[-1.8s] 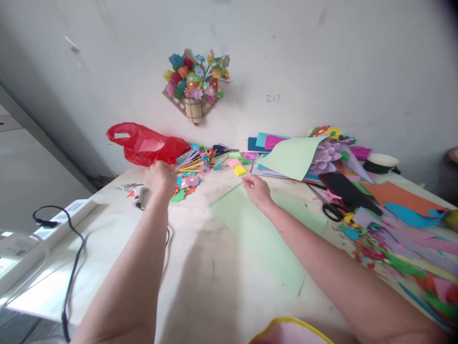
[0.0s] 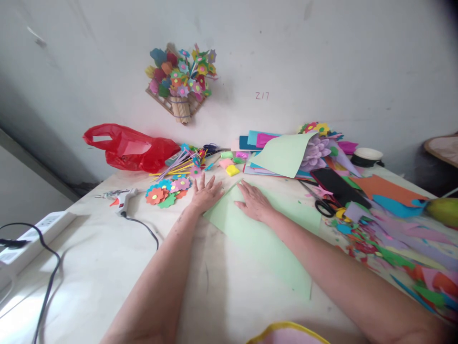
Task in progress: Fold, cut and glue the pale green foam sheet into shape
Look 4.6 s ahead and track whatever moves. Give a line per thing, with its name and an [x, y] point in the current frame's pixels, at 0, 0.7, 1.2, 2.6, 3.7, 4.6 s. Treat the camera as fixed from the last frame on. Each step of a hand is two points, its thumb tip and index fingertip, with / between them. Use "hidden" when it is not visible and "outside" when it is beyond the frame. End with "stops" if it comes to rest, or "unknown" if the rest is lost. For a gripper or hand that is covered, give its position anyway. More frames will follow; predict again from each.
right hand: [237, 202]/[238, 185] [237, 202]/[235, 186] [234, 199]/[226, 185] [231, 203]/[222, 189] [230, 203]/[223, 190] [247, 187]/[248, 172]

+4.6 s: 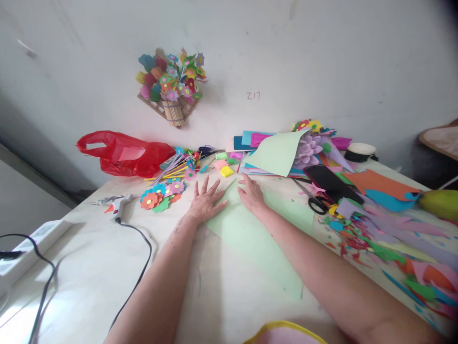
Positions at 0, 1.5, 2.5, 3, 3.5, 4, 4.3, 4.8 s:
right hand: [241, 188]/[241, 173] [235, 186]/[228, 172] [234, 188]/[225, 175] [237, 185]/[230, 171] [236, 186]/[229, 173] [238, 185]/[232, 170] stops

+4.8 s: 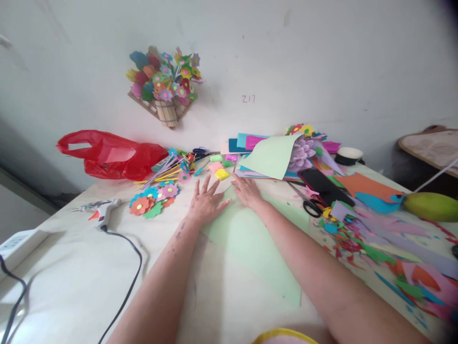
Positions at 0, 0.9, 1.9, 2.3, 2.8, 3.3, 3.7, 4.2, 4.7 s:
left hand: [228, 202]/[226, 195] [232, 200]/[229, 191] [229, 200]/[226, 191] [229, 202]/[225, 193] [214, 195]/[211, 187] unknown
right hand: [236, 187]/[231, 173] [235, 188]/[229, 174] [235, 187]/[230, 174] [235, 188]/[230, 175] [231, 190]/[224, 179] [229, 193]/[221, 181] [225, 197]/[217, 187] [229, 193]/[222, 184] [229, 194]/[223, 185]

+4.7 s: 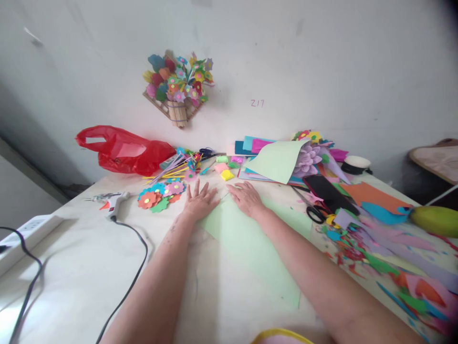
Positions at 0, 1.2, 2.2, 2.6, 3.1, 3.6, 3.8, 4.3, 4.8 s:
left hand: [218, 200]/[216, 190] [216, 200]/[213, 189] [218, 201]/[225, 197] unknown

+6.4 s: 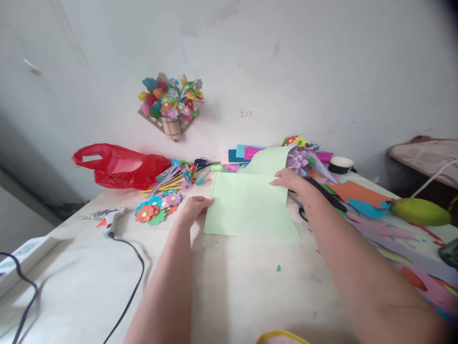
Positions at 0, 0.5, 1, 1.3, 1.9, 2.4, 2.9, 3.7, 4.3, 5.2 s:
pale green foam sheet: [248, 204] [244, 196] [242, 192] [244, 193] [233, 184] [230, 184] [222, 182] [222, 182] stops
black-handled scissors: [301, 211] [301, 211] [301, 211] [303, 209] [305, 201] [298, 189] [253, 192] [242, 211] [238, 210] [236, 211]
left hand: [214, 200]/[209, 205] [208, 195]/[208, 197] [219, 196]/[219, 197] [224, 203]/[221, 202] [215, 193]/[213, 193] [212, 193]/[212, 191] [206, 191]/[207, 187] stops
right hand: [272, 184]/[277, 185] [262, 168]/[262, 165] [298, 192]/[302, 194] [308, 210]/[306, 206] [319, 210]/[314, 208] [293, 184]/[291, 185] [252, 196]/[249, 198] [239, 213]/[239, 219] [235, 212]/[236, 218] [232, 212]/[232, 218]

